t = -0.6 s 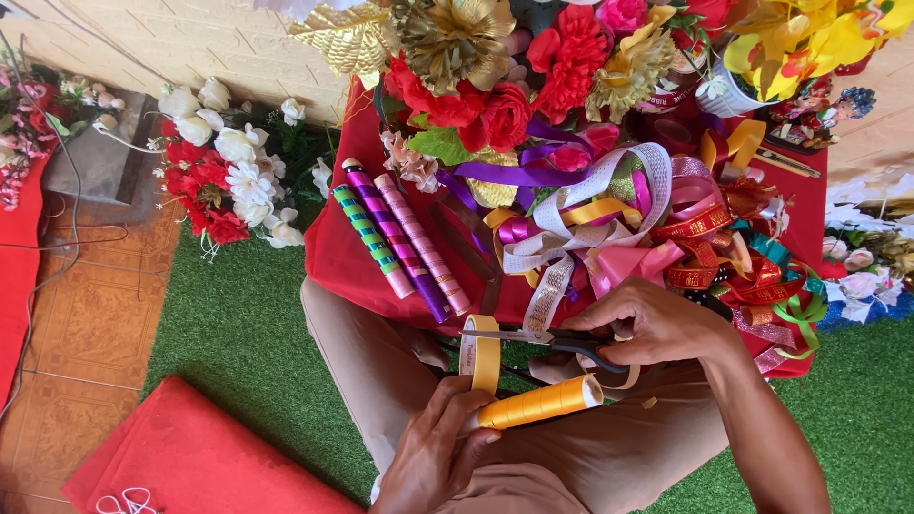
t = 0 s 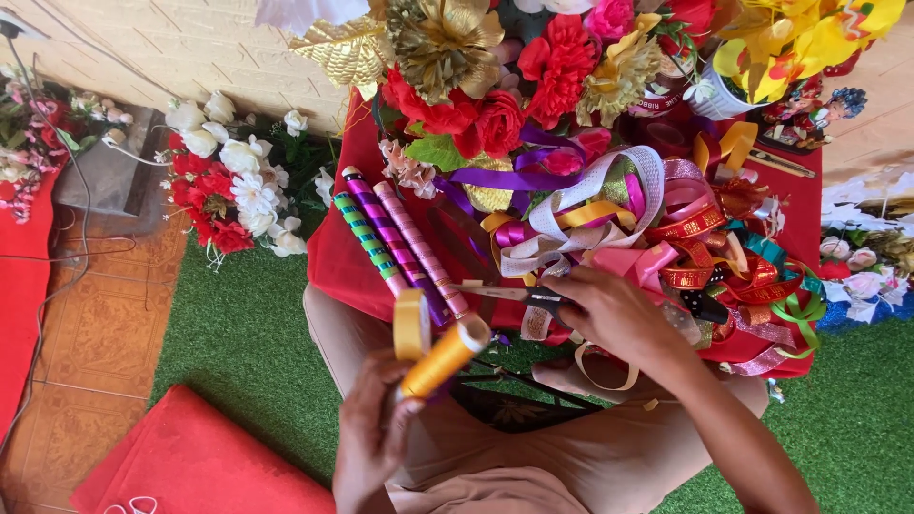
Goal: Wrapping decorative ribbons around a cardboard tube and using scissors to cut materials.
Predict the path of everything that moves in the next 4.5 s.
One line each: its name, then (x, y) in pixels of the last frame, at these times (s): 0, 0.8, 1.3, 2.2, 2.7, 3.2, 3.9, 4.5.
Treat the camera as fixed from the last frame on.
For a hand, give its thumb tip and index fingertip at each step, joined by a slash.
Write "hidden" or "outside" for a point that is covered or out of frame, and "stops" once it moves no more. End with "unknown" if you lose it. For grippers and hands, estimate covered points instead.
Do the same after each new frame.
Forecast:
yellow ribbon-wrapped tube: (444, 358) (430, 254) (457, 232) (522, 295) (537, 310) (547, 314) stops
roll of tape: (411, 324) (400, 247) (421, 233) (473, 250) stops
black-handled scissors: (526, 296) (472, 270) (516, 287) stops
left hand: (415, 404)/(414, 373) (406, 300)/(411, 285) (431, 281)/(432, 268) (500, 347)/(508, 333) (518, 367)/(524, 355) (524, 370)/(528, 360) (528, 376)/(526, 365) (532, 377)/(533, 372)
right hand: (563, 309)/(539, 282) (468, 269)/(475, 265) (486, 262)/(482, 257) (563, 372)/(557, 365) (543, 391)/(549, 393) (541, 377)/(548, 377) (541, 379)/(553, 383) (536, 377)/(552, 385)

